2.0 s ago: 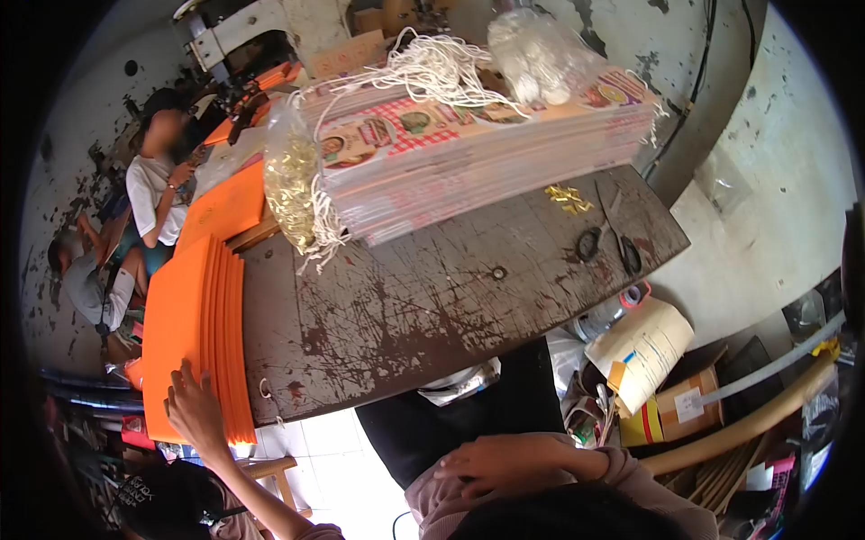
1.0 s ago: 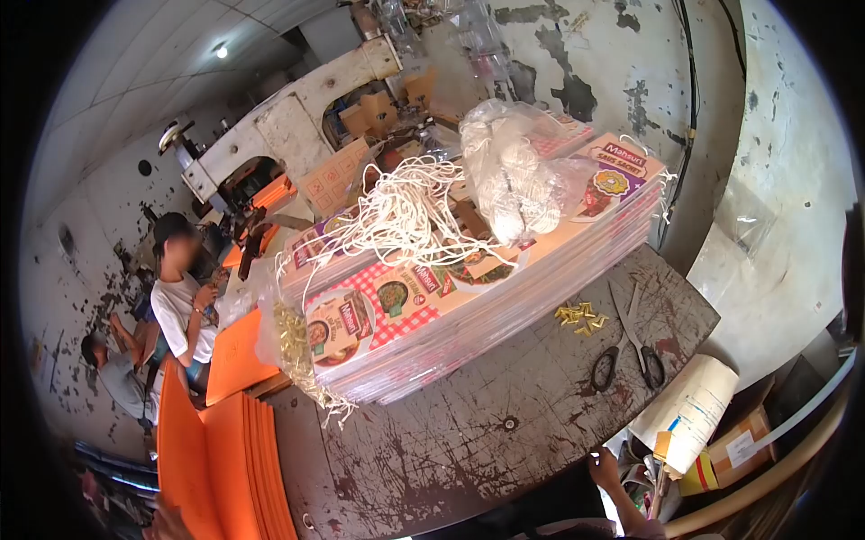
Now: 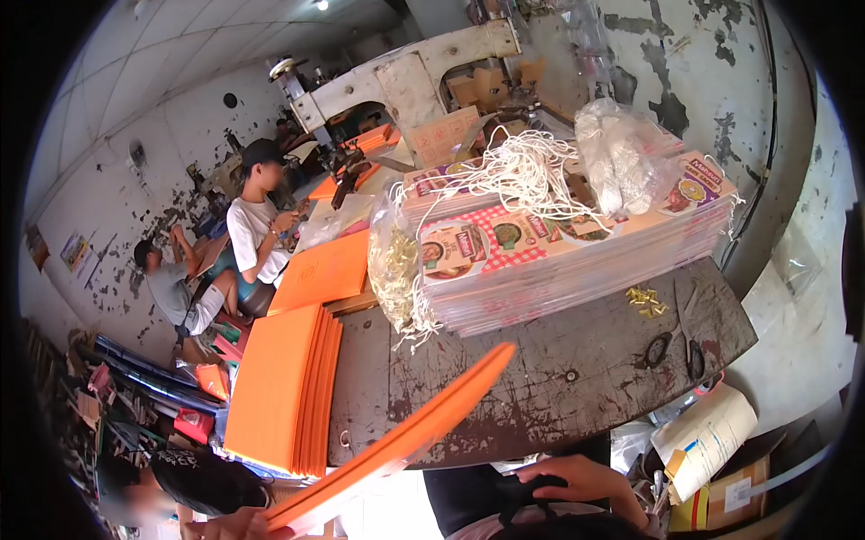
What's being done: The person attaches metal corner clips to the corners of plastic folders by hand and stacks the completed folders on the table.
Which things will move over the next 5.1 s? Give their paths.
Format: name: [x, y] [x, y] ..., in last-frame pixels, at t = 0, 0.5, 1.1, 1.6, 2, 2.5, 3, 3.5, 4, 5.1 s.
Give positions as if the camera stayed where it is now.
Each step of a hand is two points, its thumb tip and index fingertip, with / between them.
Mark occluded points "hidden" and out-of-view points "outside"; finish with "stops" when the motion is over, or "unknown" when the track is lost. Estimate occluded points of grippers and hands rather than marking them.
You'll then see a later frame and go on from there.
orange plastic folder: [399, 445] [485, 422] [513, 328] [491, 292] [491, 278] [492, 285] [492, 285] [492, 285] [482, 288] [470, 308]
gold metal corner clip: hidden hidden hidden hidden hidden hidden hidden [644, 307] [648, 293] [331, 320]
left hand: [282, 532]/[256, 517] [351, 458]/[313, 433] [423, 318]/[404, 298] [360, 311]/[333, 274] [387, 322]/[361, 292] [386, 446]/[359, 358] [313, 527]/outside [348, 354]/[356, 338] [371, 319]/[363, 307] [360, 342]/[343, 328]
right hand: [535, 501]/[527, 479] [591, 405]/[612, 359] [613, 301]/[624, 264] [618, 270]/[643, 222] [593, 291]/[614, 253] [615, 286]/[627, 260] [660, 304]/[664, 289] [655, 312]/[651, 307] [653, 291]/[650, 285] [337, 308]/[340, 309]

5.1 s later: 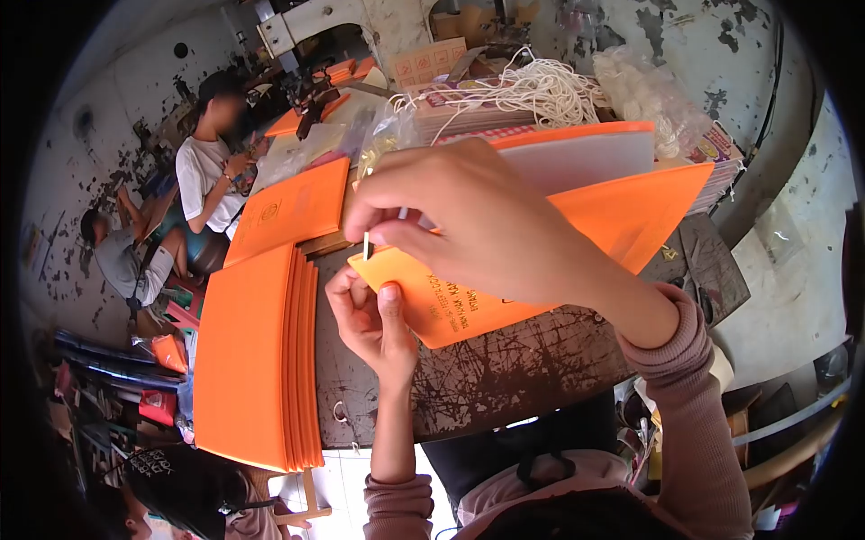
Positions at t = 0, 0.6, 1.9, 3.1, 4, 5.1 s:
orange plastic folder: [547, 229] [527, 238] [529, 230] [535, 213] [581, 190] [570, 202]
gold metal corner clip: [366, 246] [348, 263] [348, 258] [351, 251] [338, 262] [343, 257]
left hand: [384, 283]/[356, 264] [393, 288]/[349, 247] [392, 287]/[340, 264] [367, 284]/[319, 246] [330, 276]/[318, 240] [340, 265]/[339, 252]
right hand: [379, 223]/[381, 225] [366, 238]/[348, 242] [391, 258]/[366, 240] [443, 255]/[417, 212] [447, 261]/[437, 212] [451, 261]/[442, 222]

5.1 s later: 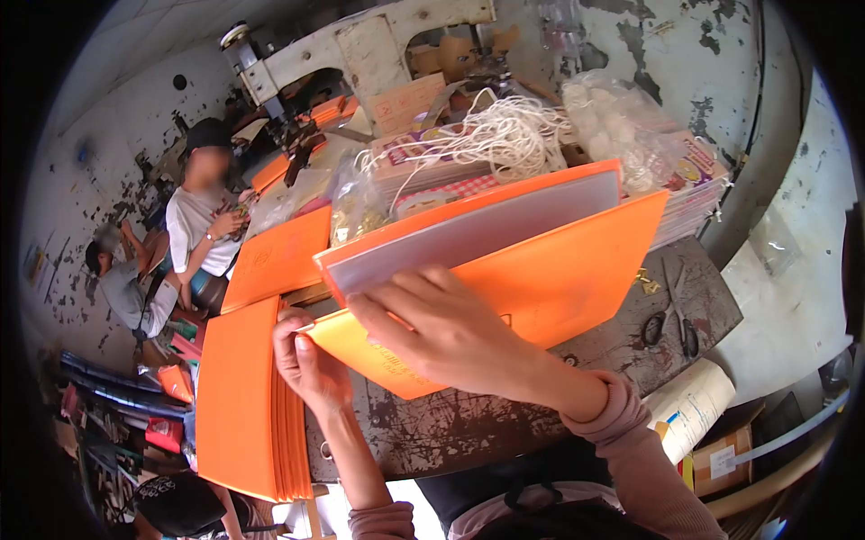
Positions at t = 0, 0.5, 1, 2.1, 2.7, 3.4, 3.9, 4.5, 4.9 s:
orange plastic folder: [500, 277] [536, 271] [531, 252] [533, 236] [541, 224] [521, 232] [516, 235] [545, 234] [550, 224]
gold metal corner clip: [304, 328] [340, 270] [348, 247] [366, 226] [391, 207] [345, 245] [337, 252] [369, 240] [398, 213]
gold metal corner clip: hidden hidden [643, 279] [657, 206] [628, 162] [637, 173] stops
left hand: [300, 337]/[302, 323] [533, 235]/[513, 174] [567, 195]/[562, 173] [574, 190]/[572, 175] [573, 192]/[575, 171] [586, 198]/[586, 177] [595, 201]/[592, 174] [626, 197]/[619, 170] [626, 183]/[612, 171]
right hand: [387, 338]/[374, 305] [670, 260]/[669, 250] [651, 288]/[648, 284] [666, 212]/[662, 201] [636, 164]/[630, 156] [645, 176]/[634, 163] [642, 177]/[635, 165] [649, 180]/[639, 166] [647, 183]/[639, 163]

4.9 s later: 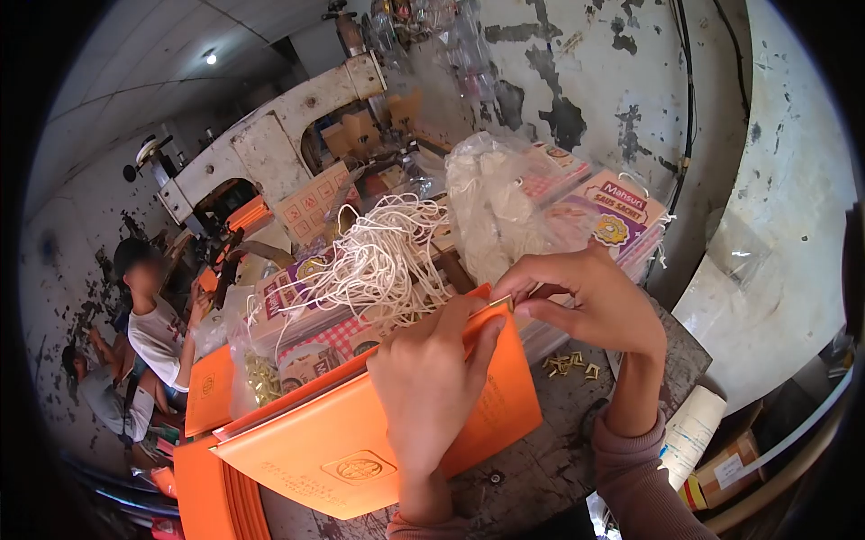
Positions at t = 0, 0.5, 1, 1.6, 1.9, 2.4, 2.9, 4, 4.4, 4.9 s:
orange plastic folder: [385, 408] [390, 407] [400, 411] [397, 411] [404, 421] [414, 418] [429, 414] stops
gold metal corner clip: [215, 450] [219, 443] [223, 449] [225, 449] [220, 466] [229, 480] [246, 481] [261, 498] [252, 501] [256, 505]
gold metal corner clip: [503, 301] [507, 310] [504, 304] [504, 304] [509, 312] [521, 326] [526, 331] [541, 341] [539, 350] [539, 354]
left hand: [493, 320]/[469, 310] [495, 326]/[478, 313] [490, 323]/[472, 306] [490, 321]/[481, 315] [492, 333]/[480, 316] [508, 343]/[493, 332] [514, 344]/[499, 340] [514, 370]/[495, 289] [517, 366]/[500, 312] [528, 369]/[502, 353]
right hand: [524, 310]/[507, 290] [532, 317]/[516, 303] [527, 313]/[510, 293] [517, 350]/[527, 329] [528, 337]/[535, 325] [537, 334]/[524, 318] [546, 338]/[535, 327] [558, 353]/[540, 331] [551, 361]/[548, 346] [562, 355]/[563, 346]

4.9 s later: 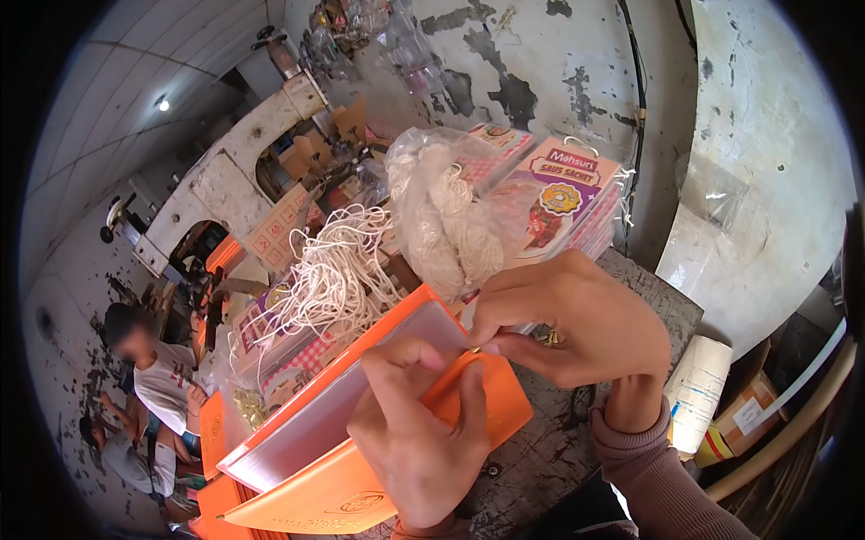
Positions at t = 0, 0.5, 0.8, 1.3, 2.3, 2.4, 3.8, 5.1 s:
orange plastic folder: [372, 421] [375, 422] [371, 430] [362, 440] [380, 467] [383, 473] [402, 449] [440, 485]
gold metal corner clip: [224, 517] [228, 517] [223, 526] [216, 526] outside outside hidden hidden
gold metal corner clip: [474, 350] [474, 347] [478, 339] [472, 337] [558, 415] [559, 417] [577, 455] hidden
left hand: [469, 366]/[425, 356] [472, 361]/[441, 361] [470, 363]/[451, 328] [458, 363]/[454, 346] [551, 438]/[536, 437] [554, 440]/[536, 440] [571, 457]/[559, 455] outside
right hand: [502, 346]/[498, 337] [500, 343]/[493, 332] [524, 380]/[496, 315] [480, 384]/[491, 327] [561, 417]/[552, 408] [565, 420]/[554, 403] [576, 452]/[576, 439] [623, 495]/[613, 486]

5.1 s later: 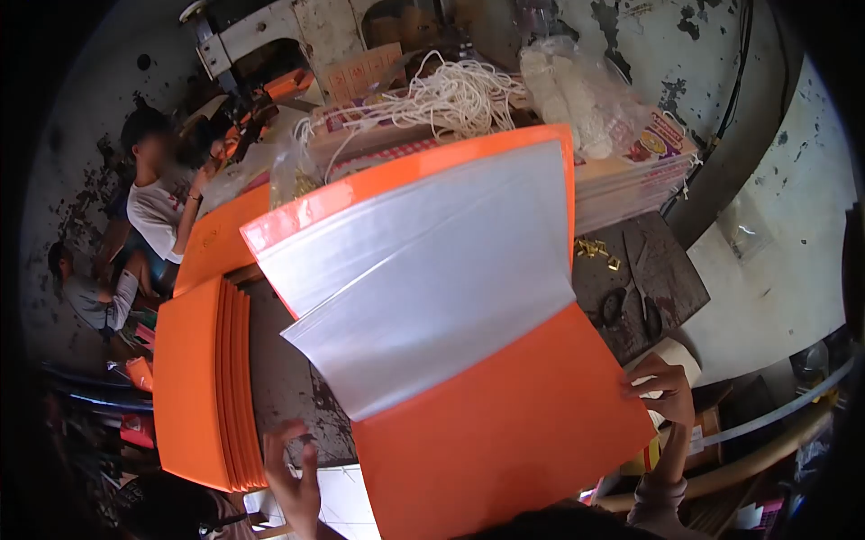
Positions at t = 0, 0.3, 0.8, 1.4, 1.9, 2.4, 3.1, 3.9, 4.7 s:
orange plastic folder: [459, 344] [457, 348] [444, 339] [445, 342] [446, 340] [443, 339] [464, 340] [466, 324] [509, 274]
gold metal corner clip: hidden hidden hidden [614, 261] [581, 296] [602, 312] [642, 304] [609, 143] [608, 138]
left hand: [309, 444]/[303, 435] [376, 430]/[362, 409] [363, 430]/[351, 406] [351, 405]/[329, 373] [326, 377]/[314, 357] [297, 396]/[313, 350] [449, 466]/[443, 436] [516, 145]/[496, 122] [560, 148]/[554, 135]
right hand: [626, 409]/[625, 392] [619, 413]/[612, 396] [643, 350]/[630, 331] [618, 273]/[620, 269] [594, 305]/[597, 292] [607, 312]/[603, 311] [649, 311]/[659, 295] [616, 150]/[609, 142] [618, 137]/[608, 124]

